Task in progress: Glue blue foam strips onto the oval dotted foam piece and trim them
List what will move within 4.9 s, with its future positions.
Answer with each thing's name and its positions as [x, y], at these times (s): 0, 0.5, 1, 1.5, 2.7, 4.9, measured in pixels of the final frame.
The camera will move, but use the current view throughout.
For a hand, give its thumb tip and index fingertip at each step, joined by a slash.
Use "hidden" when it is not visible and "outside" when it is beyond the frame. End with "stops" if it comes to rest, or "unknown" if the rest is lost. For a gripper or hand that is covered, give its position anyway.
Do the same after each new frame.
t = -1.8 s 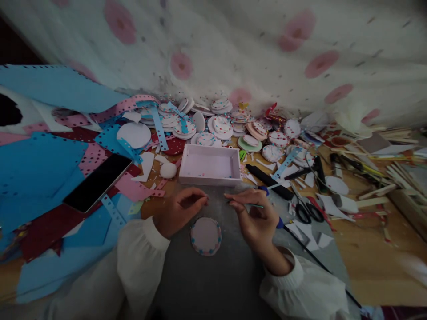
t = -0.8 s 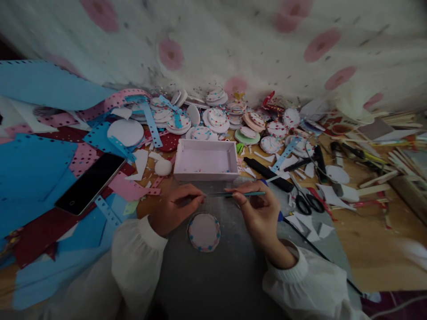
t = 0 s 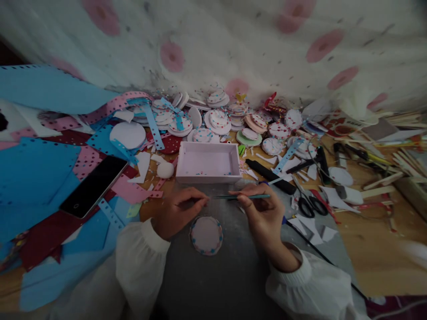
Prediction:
teal tweezers: [246, 197] [199, 198] [195, 215] [205, 213] [231, 204] [179, 214]
tiny pink foam dot: hidden hidden hidden hidden [206, 198] [194, 183]
left hand: [205, 200]/[208, 202] [199, 192]/[206, 205] [198, 197]/[199, 201] [202, 193]/[204, 202] [204, 200]/[209, 202] [193, 189]/[188, 206]
right hand: [239, 194]/[244, 196] [206, 224]/[196, 229] [226, 223]/[210, 219] [209, 216]/[198, 209] [230, 204]/[248, 213] [256, 205]/[270, 194]

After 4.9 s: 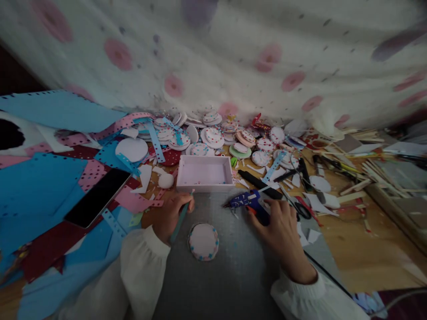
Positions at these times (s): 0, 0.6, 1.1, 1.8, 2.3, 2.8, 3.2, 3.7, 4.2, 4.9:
teal tweezers: [181, 220] [184, 228] [185, 234] [186, 234] [186, 228] [199, 222] [234, 212] [236, 220] stops
tiny pink foam dot: [193, 191] [201, 200] [205, 208] [204, 208] [200, 198] [194, 191] [211, 197] [210, 224] stops
left hand: [192, 196]/[188, 212] [199, 208]/[190, 220] [200, 215]/[192, 227] [200, 216]/[192, 227] [198, 207]/[192, 221] [199, 198]/[194, 212] [199, 197]/[199, 213] [205, 223]/[204, 223] stops
right hand: [249, 211]/[260, 200] [247, 204]/[258, 195] [242, 208]/[250, 203] [240, 208]/[249, 200] [244, 206]/[254, 199] [204, 220]/[193, 218] [231, 213]/[225, 212] [231, 220]/[232, 222] stops

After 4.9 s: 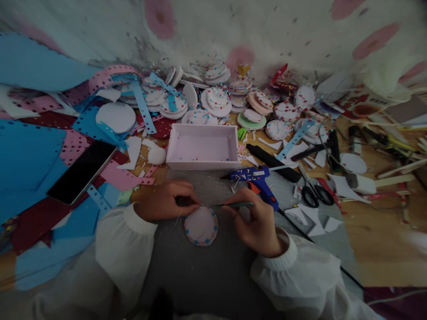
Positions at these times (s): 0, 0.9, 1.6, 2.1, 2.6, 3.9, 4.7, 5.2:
teal tweezers: [234, 205] [234, 205] [256, 194] [240, 188] [234, 192] [234, 188] [237, 196] [237, 197]
left hand: [199, 207]/[198, 208] [198, 206]/[198, 209] [192, 195]/[197, 199] [175, 175]/[185, 173] [183, 181]/[190, 182] [171, 168]/[185, 176] [194, 186]/[197, 185] [197, 189]/[199, 190]
right hand: [227, 205]/[227, 207] [228, 205]/[228, 207] [244, 194]/[246, 192] [228, 183]/[227, 185] [222, 187]/[221, 189] [223, 185]/[224, 186] [227, 192]/[229, 197] [226, 195]/[230, 198]

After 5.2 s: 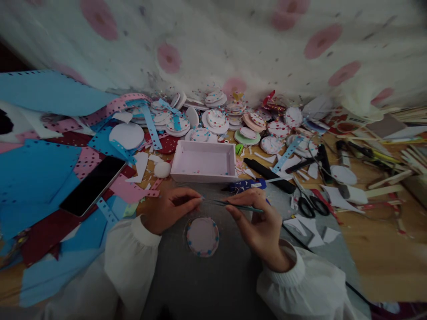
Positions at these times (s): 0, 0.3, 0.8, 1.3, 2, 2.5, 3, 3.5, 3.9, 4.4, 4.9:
teal tweezers: [237, 206] [236, 207] [240, 206] [238, 203] [244, 202] [197, 213] [188, 214] [189, 230] [189, 231] [189, 231] [186, 228]
blue hot glue gun: [250, 186] [250, 186] [250, 186] [250, 186] [250, 186] [250, 186] [251, 190] [248, 194] [248, 194] [247, 194] [244, 189]
tiny blue foam dot: [202, 199] [201, 200] [201, 200] [203, 200] [217, 193] [189, 182] [195, 190] [202, 197] [203, 199] [202, 199] [199, 194]
left hand: [201, 200]/[202, 201] [201, 201]/[202, 202] [200, 201]/[201, 203] [201, 203]/[202, 205] [200, 199]/[201, 205] [193, 194]/[193, 210] [192, 206]/[187, 219] [197, 215]/[189, 223] [198, 217]/[189, 226] [198, 217]/[190, 227] [194, 213]/[190, 224]
right hand: [227, 205]/[231, 207] [228, 206]/[231, 208] [233, 204]/[236, 204] [231, 202]/[233, 201] [234, 199]/[237, 200] [214, 219]/[198, 218] [246, 205]/[263, 198] [242, 200]/[254, 191] [245, 202]/[255, 191] [245, 202]/[256, 191] [242, 200]/[254, 196]

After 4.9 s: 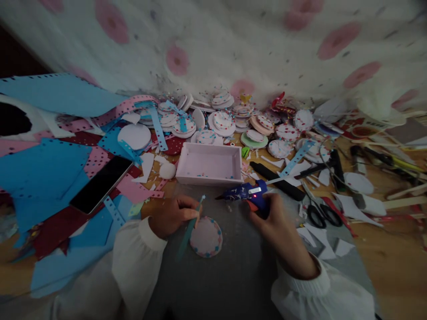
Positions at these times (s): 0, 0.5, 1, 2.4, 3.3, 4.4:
teal tweezers: [189, 231] [194, 223] [198, 223] [237, 210] [233, 212] [236, 211]
oval dotted foam piece: [206, 237] [206, 237] [206, 237] [206, 237] [207, 237] [207, 247]
tiny blue foam dot: [204, 197] [199, 188] [197, 190] [212, 213] [207, 217] hidden
left hand: [197, 216]/[193, 228] [199, 206]/[196, 217] unknown
right hand: [247, 205]/[260, 201] [240, 212]/[236, 207] [205, 222]/[198, 223] [229, 210]/[230, 210] [227, 213]/[228, 214] [225, 206]/[222, 205]

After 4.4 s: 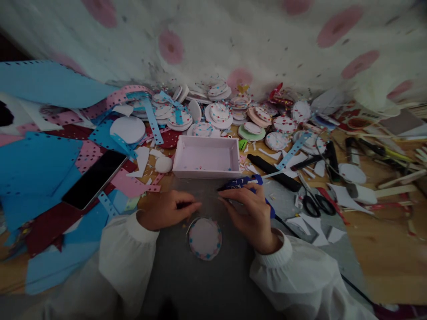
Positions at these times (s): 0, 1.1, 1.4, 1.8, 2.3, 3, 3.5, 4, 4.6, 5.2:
teal tweezers: [234, 204] [237, 203] [237, 203] [218, 200] [191, 209] [186, 218] [188, 224] [188, 224] [187, 223] [197, 215]
tiny blue foam dot: hidden [205, 197] [205, 197] [206, 186] [187, 178] [194, 185] [199, 192] [199, 193] [197, 190] [193, 183]
left hand: [201, 204]/[194, 217] [204, 200]/[207, 202] [204, 201]/[207, 204] [204, 196]/[206, 210] [192, 186]/[194, 200] [197, 195]/[192, 211] [199, 201]/[195, 218] [200, 202]/[195, 218] [200, 199]/[195, 216] [197, 189]/[198, 208]
right hand: [223, 199]/[219, 198] [228, 203]/[228, 201] [228, 202]/[229, 202] [229, 210]/[222, 211] [240, 199]/[239, 201] [248, 195]/[256, 177] [245, 196]/[249, 181] [244, 196]/[248, 180] [244, 196]/[253, 191] [220, 208]/[208, 202]

